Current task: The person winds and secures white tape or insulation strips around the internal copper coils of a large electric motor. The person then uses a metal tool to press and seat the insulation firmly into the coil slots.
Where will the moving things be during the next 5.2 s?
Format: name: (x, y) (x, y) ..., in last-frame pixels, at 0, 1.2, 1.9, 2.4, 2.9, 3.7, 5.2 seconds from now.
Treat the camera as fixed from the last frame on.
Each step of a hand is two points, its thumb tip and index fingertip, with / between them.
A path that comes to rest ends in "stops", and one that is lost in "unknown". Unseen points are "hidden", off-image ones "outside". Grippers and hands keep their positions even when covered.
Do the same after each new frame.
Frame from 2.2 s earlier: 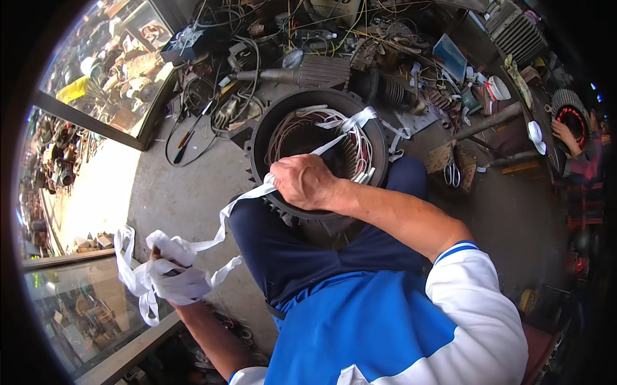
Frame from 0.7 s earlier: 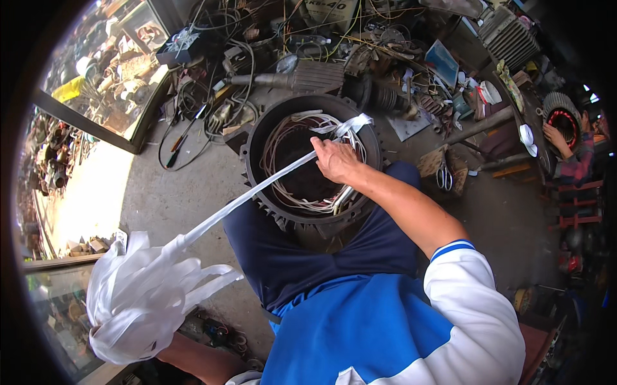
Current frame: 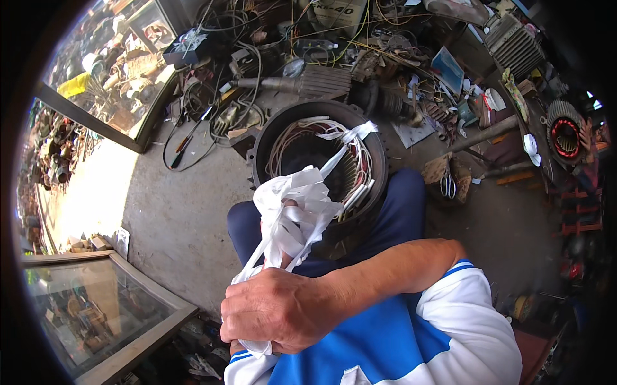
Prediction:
long white cloth tape: (292, 212) (264, 222) (270, 229) (272, 228) (255, 245) (226, 296) (217, 302)
left hand: (271, 223)/(254, 204) (272, 231)/(272, 223) (287, 241)/(285, 234) (283, 244)/(284, 237) (265, 263)/(259, 259) (245, 286)/(223, 265) (226, 290)/(212, 284)
right hand: (242, 334)/(230, 332) (353, 139)/(351, 134) (369, 149)/(367, 137) (362, 133)/(363, 130) (365, 128)/(369, 127) (368, 132)/(369, 130) (358, 140)/(360, 134)

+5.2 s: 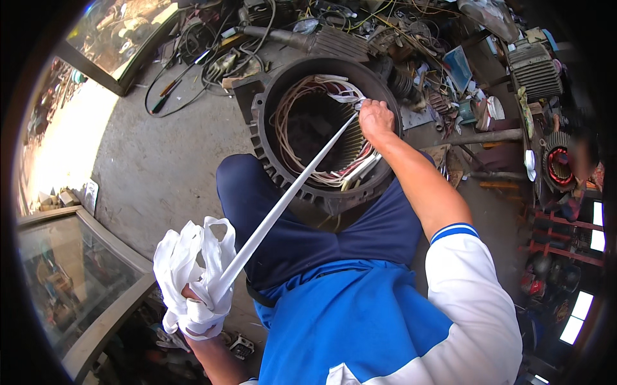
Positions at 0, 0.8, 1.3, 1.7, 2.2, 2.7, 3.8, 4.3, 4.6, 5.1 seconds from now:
long white cloth tape: (196, 274) (227, 265) (552, 107) (447, 133) (419, 166) (419, 166) (386, 159) (431, 139) (380, 114) (380, 114)
thin red threading wire: hidden hidden hidden hidden hidden (444, 223) (445, 224) (445, 226) (422, 211) (383, 213)
left hand: (219, 267)/(202, 259) (195, 265)/(173, 241) unknown
right hand: (366, 110)/(369, 105) (400, 131)/(400, 122) (404, 176)/(405, 180) (372, 232)/(371, 230) (452, 191)/(442, 185) (463, 212)/(456, 206) (460, 227)/(462, 214) (450, 231)/(450, 228) (436, 224)/(437, 222) (420, 231)/(425, 234)

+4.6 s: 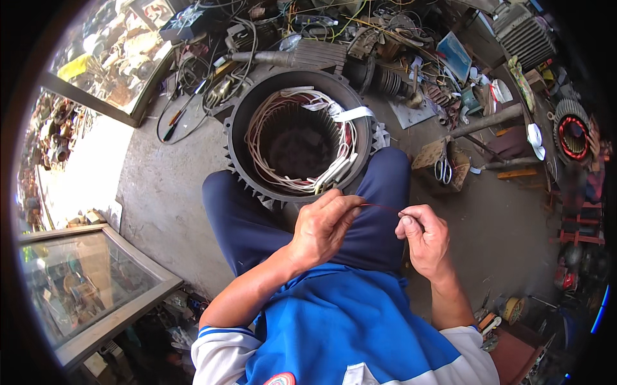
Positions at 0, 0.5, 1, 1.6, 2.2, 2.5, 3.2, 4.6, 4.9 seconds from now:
long white cloth tape: (357, 115) (357, 115) (357, 115) (364, 116) (342, 115) (350, 115) (357, 96) (348, 102) (348, 102)
thin red threading wire: (382, 206) (338, 212) (377, 151) (371, 133) hidden hidden hidden (352, 126) (361, 119)
left hand: (356, 213)/(361, 202) (306, 211)/(307, 204) (315, 176)/(315, 168) (355, 122)/(352, 115) (319, 100)/(319, 96) (334, 127)/(330, 114) (345, 89)/(346, 88) (304, 175)/(302, 177) (307, 176)/(300, 176)
right hand: (402, 219)/(403, 217) (378, 228)/(380, 230) (385, 164)/(395, 169) (382, 150)/(389, 153) (362, 129)/(368, 132) (362, 126)/(370, 128) (368, 115)/(373, 116) (357, 129)/(363, 129) (366, 118)/(373, 121)

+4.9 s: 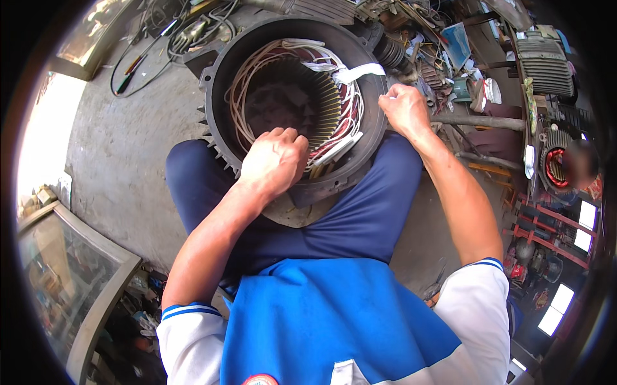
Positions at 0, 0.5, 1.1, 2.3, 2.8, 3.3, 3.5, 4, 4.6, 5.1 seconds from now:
long white cloth tape: (362, 71) (362, 71) (362, 71) (385, 86) (368, 93) (276, 143) (217, 179) (218, 207) (141, 219) (115, 227)
thin red threading wire: (374, 94) (368, 100) hidden hidden (317, 100) (193, 225) (123, 297) hidden hidden hidden
left hand: (302, 153)/(294, 153) (301, 153)/(293, 153) (305, 148)/(302, 141) (315, 105)/(311, 109) (315, 97)/(301, 97) (193, 240)/(182, 241) (126, 306)/(129, 306) (231, 196)/(231, 187) (72, 297)/(64, 272) (69, 244)/(87, 238)
right hand: (381, 96)/(386, 100) (372, 104)/(379, 106) (369, 91)/(372, 94) (405, 97)/(407, 85) (393, 104)/(395, 89) (327, 106)/(327, 105) (308, 106)/(310, 106) (180, 336)/(171, 325) (252, 129)/(258, 128) (236, 145)/(228, 121)

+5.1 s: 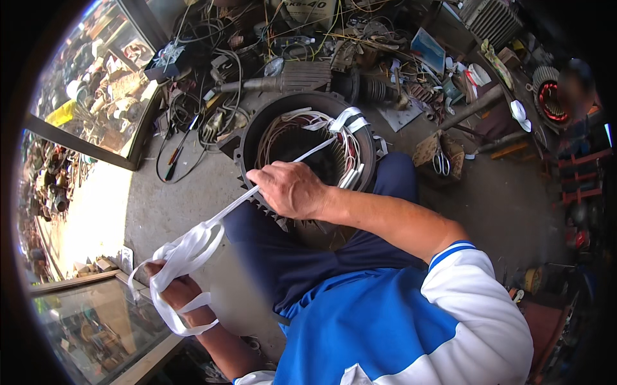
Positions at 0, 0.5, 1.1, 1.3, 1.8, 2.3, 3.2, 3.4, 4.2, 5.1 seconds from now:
long white cloth tape: (188, 255) (194, 271) (150, 296) (144, 314) (177, 249) (135, 299) (135, 316) (185, 244) (129, 278) (123, 293)
left hand: (147, 269)/(163, 267) (185, 274)/(174, 259) (99, 328)/(94, 318) (123, 311)/(117, 300) (166, 261)/(163, 253) (105, 311)/(106, 296) (103, 325)/(101, 314) (194, 235)/(204, 218) (115, 271)/(115, 253) (99, 320)/(96, 305)
right hand: (267, 193)/(257, 178) (255, 199)/(265, 197) (320, 158)/(320, 155) (285, 172)/(290, 172) (271, 185)/(266, 178) (285, 170)/(291, 170) (295, 159)/(299, 161) (236, 220)/(244, 212) (281, 166)/(286, 167) (316, 151)/(317, 150)

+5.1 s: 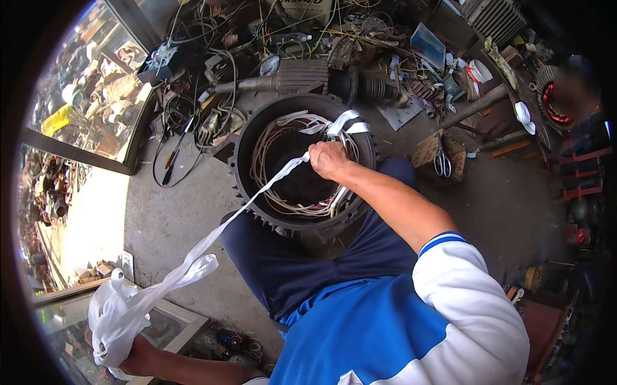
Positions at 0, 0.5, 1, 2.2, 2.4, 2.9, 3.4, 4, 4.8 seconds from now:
long white cloth tape: (125, 313) (269, 204) (153, 289) (268, 218) (272, 217) (269, 218) (270, 223) (268, 227) (240, 288)
left hand: (104, 337)/(100, 321) (299, 185)/(301, 184) (116, 328)/(115, 301) (278, 211)/(282, 209) (279, 211)/(282, 208) (275, 209)/(280, 207) (281, 215)/(286, 215) (276, 218)/(282, 216) (223, 307)/(215, 298)
right hand: (311, 156)/(312, 155) (246, 291)/(246, 278) (312, 161)/(311, 153) (321, 128)/(320, 127) (321, 130)/(322, 128) (379, 97)/(382, 97) (334, 126)/(334, 123) (344, 146)/(340, 139) (337, 133)/(341, 123)

